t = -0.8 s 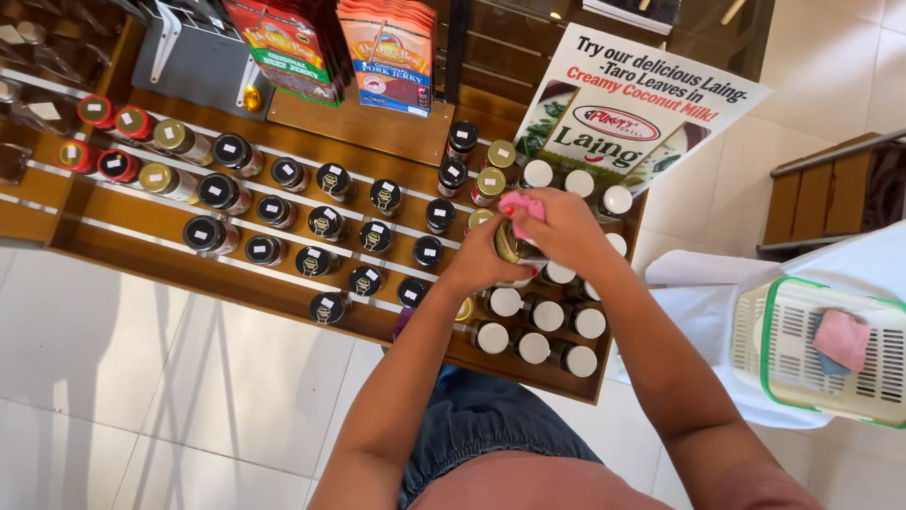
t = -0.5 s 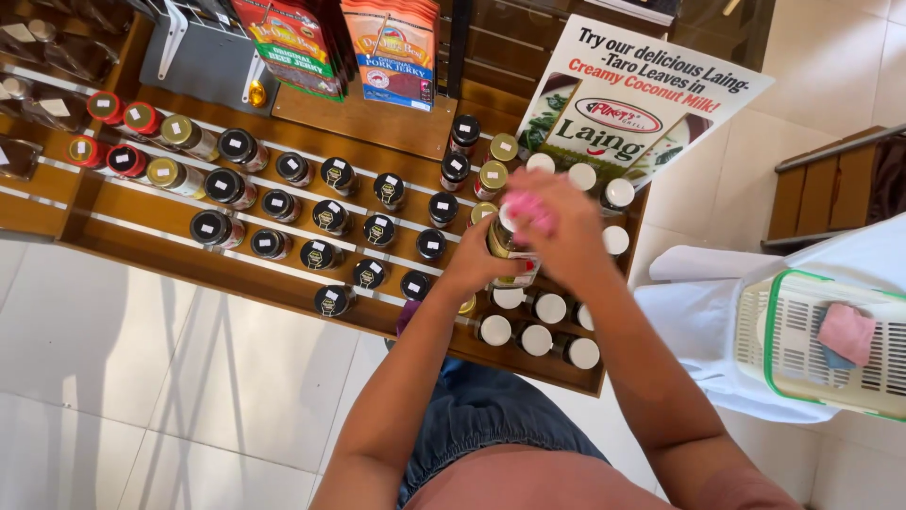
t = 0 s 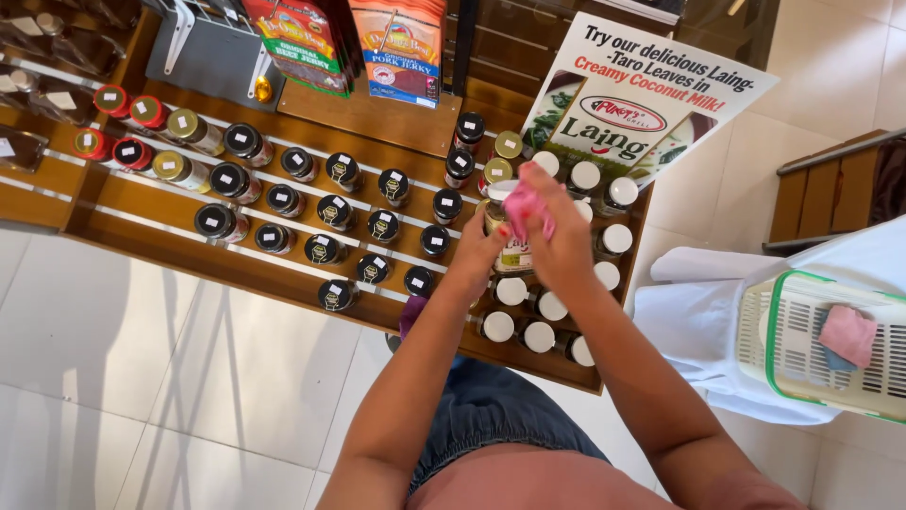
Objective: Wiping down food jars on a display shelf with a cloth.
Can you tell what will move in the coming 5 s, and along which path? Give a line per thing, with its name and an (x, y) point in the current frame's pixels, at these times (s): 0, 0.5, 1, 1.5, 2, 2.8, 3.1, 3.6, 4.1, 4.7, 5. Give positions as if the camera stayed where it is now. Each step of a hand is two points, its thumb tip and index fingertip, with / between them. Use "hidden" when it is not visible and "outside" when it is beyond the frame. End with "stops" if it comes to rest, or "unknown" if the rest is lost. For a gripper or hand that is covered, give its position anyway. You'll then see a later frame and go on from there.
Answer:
pink cloth: (525, 210) (530, 231) (554, 237) (569, 237) (572, 230) (552, 212) (544, 216) (547, 209) (540, 203) (525, 208) (525, 212)
white-lidded Laing jar: (508, 227) (491, 212) (513, 203) (515, 211) (518, 215) (509, 236) (525, 255) (531, 222) (534, 214) (524, 216) (523, 218)
left hand: (514, 229)/(504, 199) (470, 208)/(488, 187) (514, 205)/(510, 180) (507, 207)/(528, 193) (511, 216)/(508, 186) (497, 235)/(504, 205) (525, 251)/(524, 217) (546, 248)/(541, 197) (513, 256)/(510, 237) (488, 262)/(491, 249) (488, 262)/(492, 249)
right hand: (518, 218)/(520, 174) (506, 237)/(518, 197) (540, 240)/(549, 210) (568, 236)/(563, 203) (584, 220)/(562, 200) (546, 209)/(538, 210) (538, 208)/(533, 185) (547, 239)/(532, 197) (538, 221)/(539, 189) (525, 224)/(527, 194) (526, 228)/(529, 196)

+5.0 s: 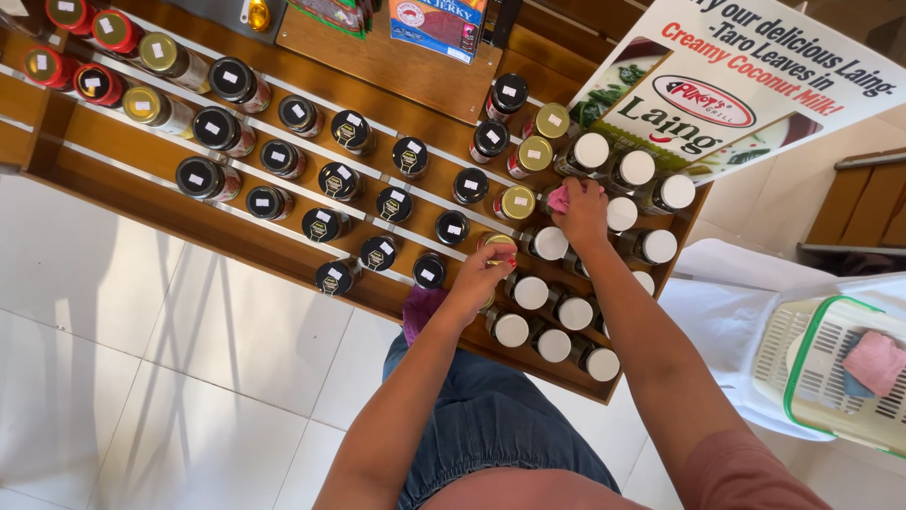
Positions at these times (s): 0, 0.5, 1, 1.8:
pink cloth: (558, 200) (589, 173) (574, 146) (611, 213)
white-lidded Laing jar: (585, 154) (585, 154) (570, 153) (584, 222)
left hand: (510, 264)/(516, 248) (515, 266)/(520, 253) (511, 266)/(517, 251) (604, 259)/(576, 164)
right hand: (556, 218)/(566, 183) (580, 181)/(590, 161) (568, 165)/(580, 125) (617, 242)/(586, 183)

